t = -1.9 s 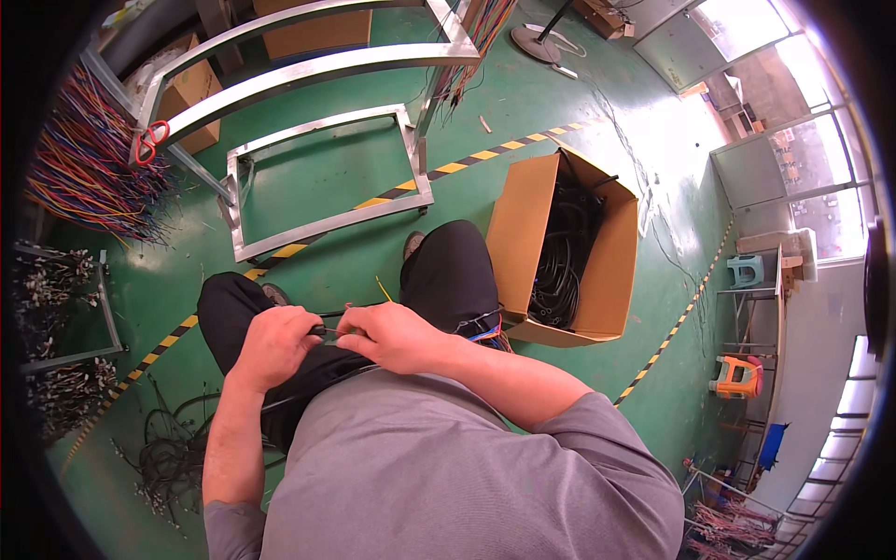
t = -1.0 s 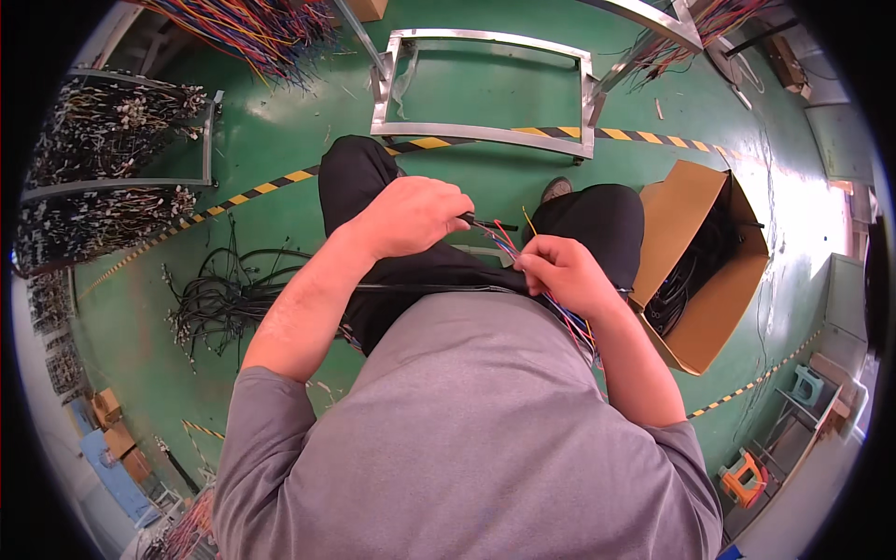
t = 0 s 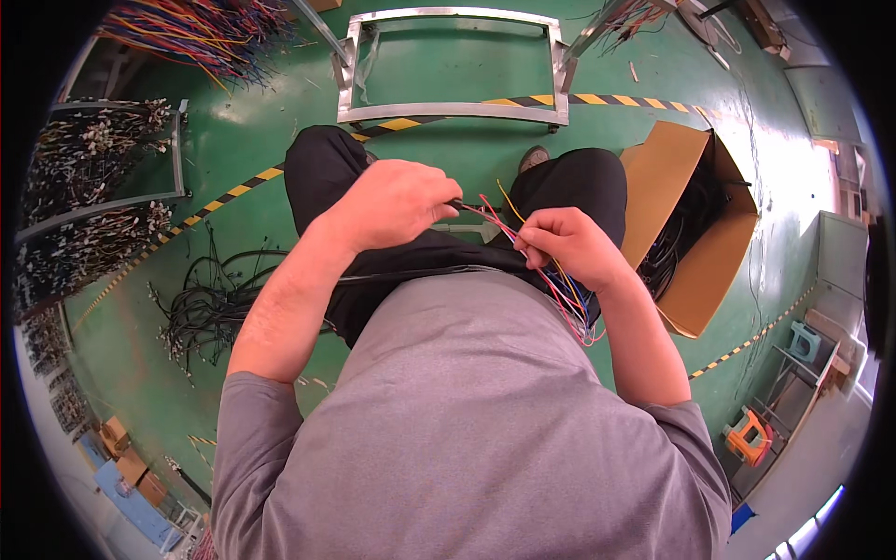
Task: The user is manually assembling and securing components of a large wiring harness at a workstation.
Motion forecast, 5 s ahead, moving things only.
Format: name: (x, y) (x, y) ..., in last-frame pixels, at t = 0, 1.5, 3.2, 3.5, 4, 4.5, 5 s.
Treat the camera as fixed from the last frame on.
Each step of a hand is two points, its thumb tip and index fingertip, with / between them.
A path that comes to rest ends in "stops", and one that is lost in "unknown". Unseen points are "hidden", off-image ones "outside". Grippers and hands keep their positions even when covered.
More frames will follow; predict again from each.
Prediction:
black cable sleeve tube: (456, 204) (472, 203) (471, 201) (472, 200) (471, 199) (466, 211) (346, 166)
multicolored wire harness: (563, 287) (535, 270) (539, 263) (541, 264) (545, 269) (546, 269) (518, 251)
left hand: (449, 214)/(449, 199) (468, 217)/(468, 199) (467, 212)/(454, 201) (468, 212)/(455, 202) (464, 214)/(459, 199) (460, 222)/(454, 206) (443, 284)/(461, 268)
right hand: (520, 230)/(518, 247) (503, 212)/(502, 213) (507, 219)/(511, 228) (497, 212)/(501, 220) (505, 220)/(506, 226) (510, 225)/(512, 233) (492, 202)/(494, 194)

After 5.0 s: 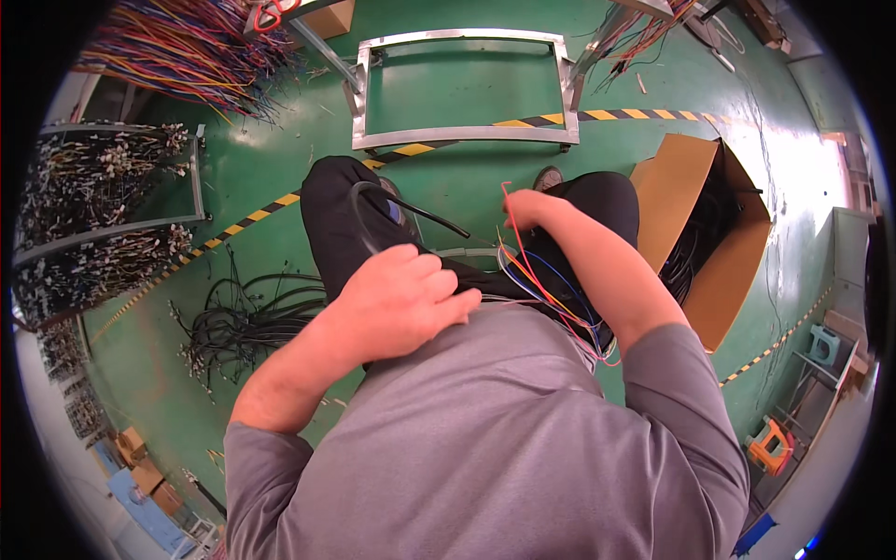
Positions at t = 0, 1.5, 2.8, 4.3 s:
black cable sleeve tube: (358, 203) (315, 187) (305, 233) (415, 148)
left hand: (454, 315)/(471, 301) (432, 231)/(439, 188) (420, 152)/(408, 146) (399, 172)/(384, 164)
right hand: (507, 227)/(509, 218) (467, 163)/(468, 156) (515, 118)/(513, 117) (802, 80)/(802, 82)

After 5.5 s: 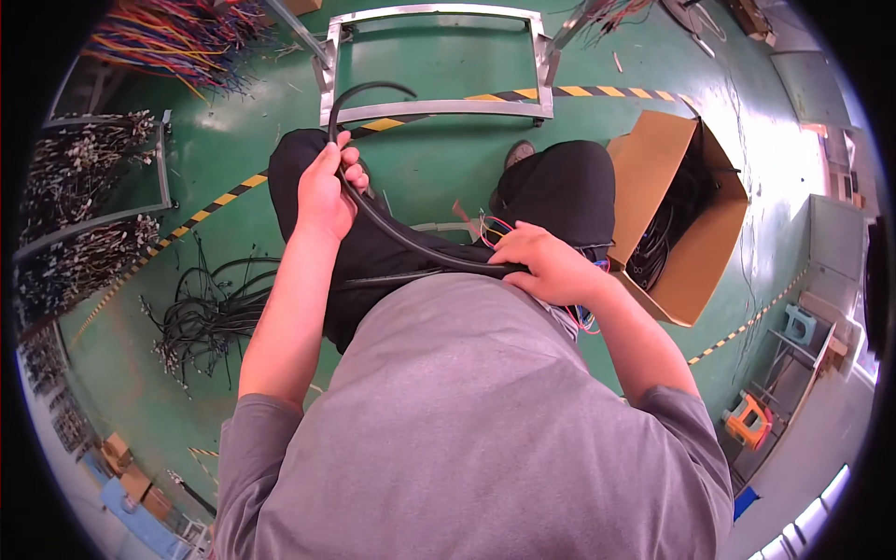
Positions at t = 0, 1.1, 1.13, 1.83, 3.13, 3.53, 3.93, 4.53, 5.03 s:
black cable sleeve tube: (385, 227) (520, 231) (519, 230) (520, 239) (517, 268) (500, 250) (514, 246) hidden hidden
multicolored wire harness: (560, 301) (571, 289) (571, 292) (607, 295) (559, 249) (545, 258) (541, 265) stops
left hand: (332, 143)/(347, 138) (508, 234)/(518, 225) (507, 233)/(516, 224) (509, 242)/(516, 233) (554, 243)/(565, 231) (535, 215)/(540, 234) (538, 207)/(545, 230) (550, 242)/(548, 267) (553, 248)/(551, 268)
right hand: (506, 282)/(491, 261) (581, 322)/(576, 314) (586, 330)/(579, 325) (668, 342)/(663, 346) (556, 266)/(547, 272) (572, 311)/(569, 325) (578, 307)/(575, 305) (546, 214)/(545, 195) (562, 198)/(568, 160)

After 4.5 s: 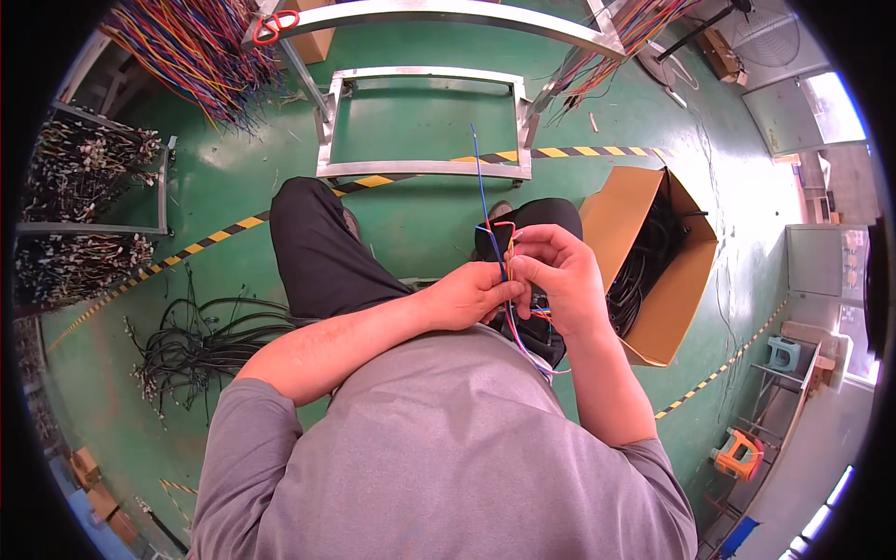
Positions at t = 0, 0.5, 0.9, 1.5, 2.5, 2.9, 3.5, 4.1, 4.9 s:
left hand: (522, 285)/(520, 309) (524, 291)/(523, 309) (526, 292)/(524, 308) (525, 289)/(524, 306) (530, 308)/(524, 321) (531, 307)/(527, 319) (531, 304)/(528, 319) (529, 301)/(528, 326) (530, 306)/(530, 331)
right hand: (517, 259)/(517, 243) (531, 245)/(536, 212) (530, 223)/(530, 217) (520, 227)/(520, 225) (540, 257)/(538, 256) (546, 244)/(537, 245) (526, 271)/(521, 271) (527, 269)/(520, 260) (527, 264)/(520, 254)

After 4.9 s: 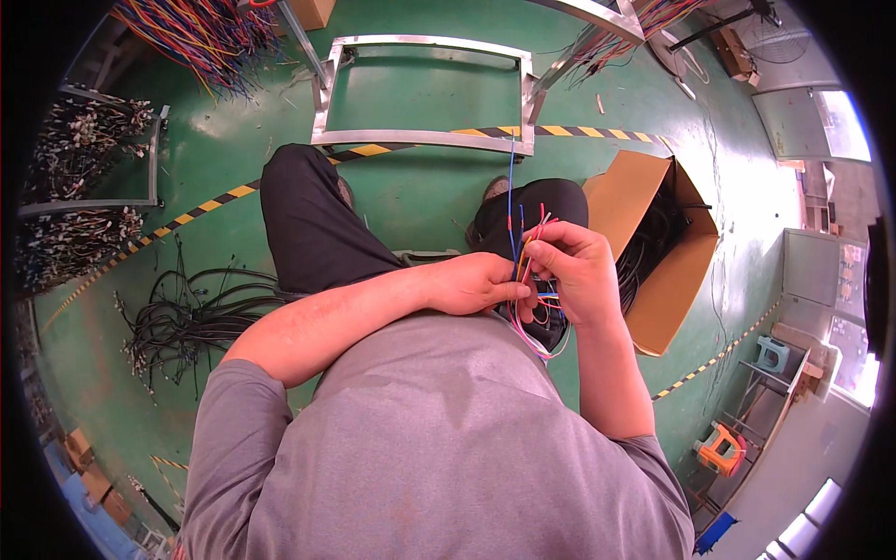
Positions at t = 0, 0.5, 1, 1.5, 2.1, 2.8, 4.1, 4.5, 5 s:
multicolored wire harness: (518, 297) (517, 297) (520, 299) (520, 293) (519, 297) (534, 291) (523, 269) stops
left hand: (532, 289)/(530, 314) (530, 284)/(532, 302) (534, 288)/(534, 305) (529, 291)/(530, 305) (503, 215)/(515, 238) (526, 241)/(525, 236) (506, 245)/(505, 250) (511, 258)/(515, 253) (508, 252)/(508, 250)
right hand: (531, 244)/(524, 233) (521, 262)/(521, 261) (529, 248)/(530, 248) (521, 249)/(517, 250) (513, 280)/(510, 275) (525, 245)/(524, 245) (523, 273)/(524, 251) (530, 270)/(529, 263) (528, 274)/(524, 264)

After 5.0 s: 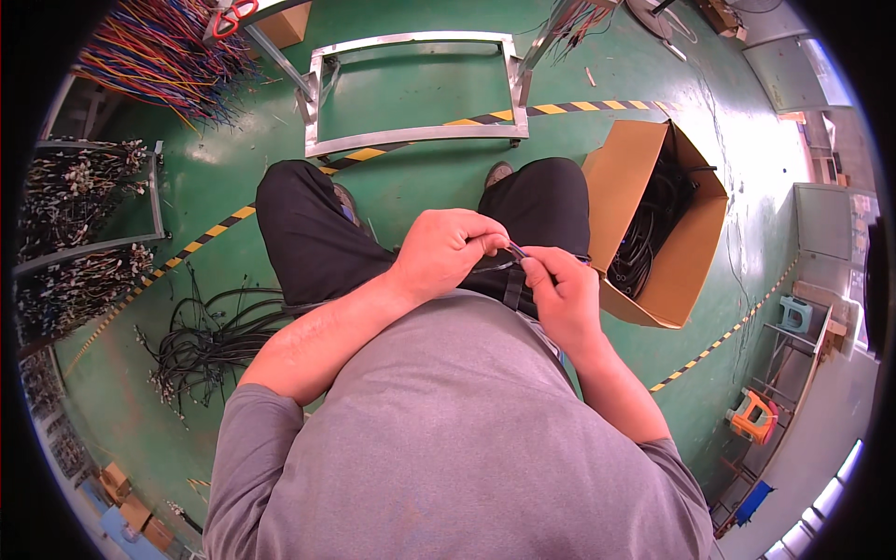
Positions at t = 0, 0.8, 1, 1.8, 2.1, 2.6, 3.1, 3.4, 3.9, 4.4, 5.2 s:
black cable sleeve tube: hidden (479, 247) (479, 249) (487, 264) (486, 268) (486, 271) (500, 279) (498, 275) (506, 284) (512, 287) (502, 285)
multicolored wire harness: (521, 256) (537, 267) (539, 272) (536, 282) (532, 277) (532, 280) (535, 286) (537, 283) (552, 284) (553, 280) (550, 295)
left hand: (503, 241)/(503, 239) (475, 259)/(485, 243) (477, 261)/(489, 246) (480, 271)/(496, 255) (480, 277)/(497, 261) (485, 282)/(500, 264) (497, 288)/(503, 274) (499, 287)/(508, 271) (499, 293)/(501, 283) (507, 299)/(502, 285) (504, 296)/(492, 284)
right hand: (526, 260)/(522, 251) (549, 272)/(540, 277) (544, 280)/(536, 285) (544, 286)/(541, 288) (543, 280)/(536, 286) (531, 285)/(529, 285) (547, 296)/(551, 298) (542, 292)/(546, 293) (516, 284)/(521, 280) (528, 291)/(527, 297) (561, 315)/(558, 324)

